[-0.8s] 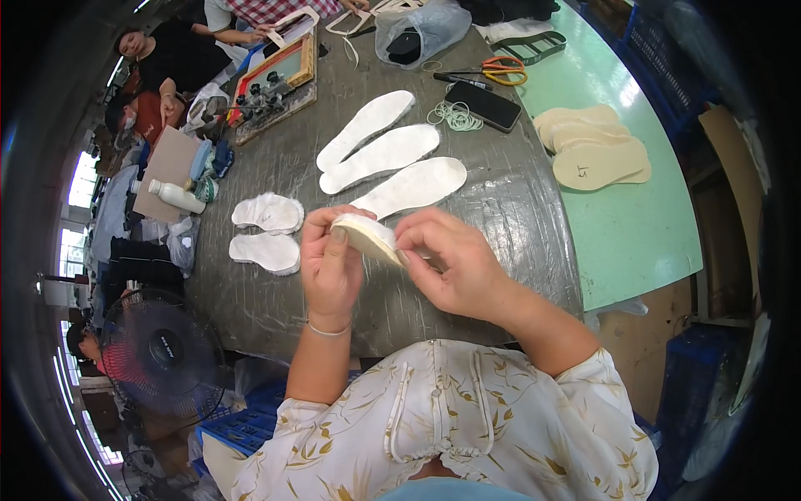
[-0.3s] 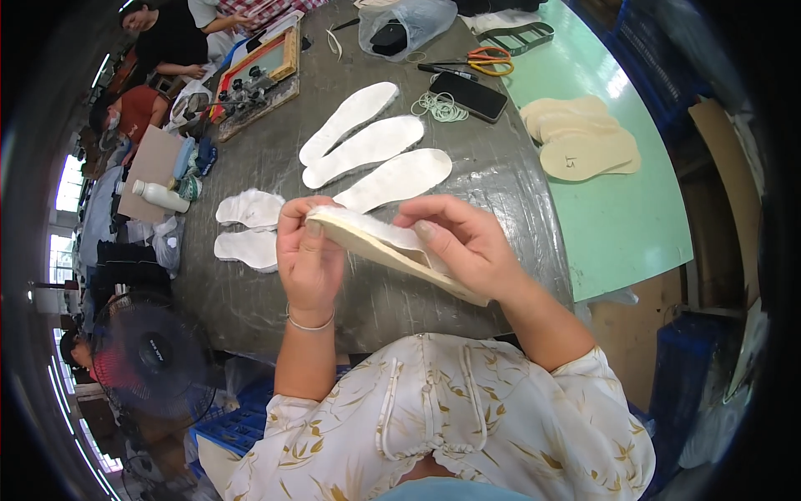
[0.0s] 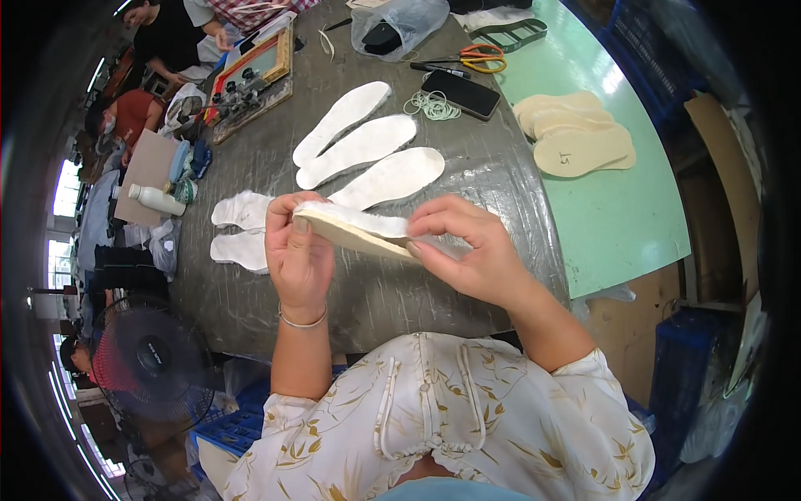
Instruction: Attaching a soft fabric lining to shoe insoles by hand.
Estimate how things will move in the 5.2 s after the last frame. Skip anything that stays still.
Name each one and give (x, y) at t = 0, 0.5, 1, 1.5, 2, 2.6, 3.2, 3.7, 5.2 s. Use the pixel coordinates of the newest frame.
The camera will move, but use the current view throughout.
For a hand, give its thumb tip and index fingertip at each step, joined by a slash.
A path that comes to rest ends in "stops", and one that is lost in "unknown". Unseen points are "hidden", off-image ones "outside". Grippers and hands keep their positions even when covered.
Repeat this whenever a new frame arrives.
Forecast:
cream insole with fluffy white lining: (382, 237) (383, 249) (391, 232) (397, 224) (413, 260) (428, 264) (426, 266) (426, 269) (423, 279)
left hand: (300, 222)/(302, 204) (297, 217)/(298, 198) (308, 195)/(310, 176) (394, 120)/(422, 114) (375, 285)/(368, 246) (392, 275)/(387, 268) (392, 277)/(391, 270) (389, 275)/(387, 272) (396, 283)/(393, 280)
right hand: (419, 248)/(414, 235) (411, 258)/(408, 253) (425, 226)/(411, 210) (422, 174)/(398, 173) (491, 245)/(484, 235) (482, 266)/(474, 244) (453, 266)/(457, 259) (455, 261)/(455, 256) (435, 278)/(431, 266)

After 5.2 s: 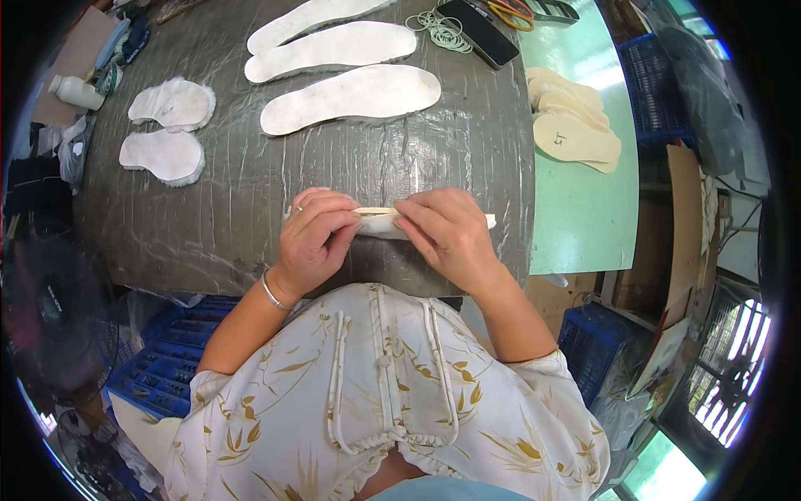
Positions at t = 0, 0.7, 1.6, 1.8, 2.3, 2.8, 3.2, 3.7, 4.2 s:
cream insole with fluffy white lining: (390, 223) (382, 224) (374, 223) (370, 224) (369, 223) (363, 206) (320, 156) (280, 198) (308, 219)
left hand: (353, 221)/(352, 218) (360, 226)/(358, 222) (346, 227)/(348, 209) (345, 227)/(349, 208) (336, 219)/(346, 207) (331, 219)/(315, 175) (307, 166)/(310, 133) (293, 206)/(322, 165) (316, 218)/(339, 188)
right hand: (404, 224)/(405, 210) (390, 224)/(389, 213) (387, 228)/(386, 212) (372, 226)/(373, 210) (363, 226)/(361, 209) (369, 200)/(368, 194) (360, 160)/(357, 142) (390, 201)/(382, 158) (389, 212)/(393, 187)

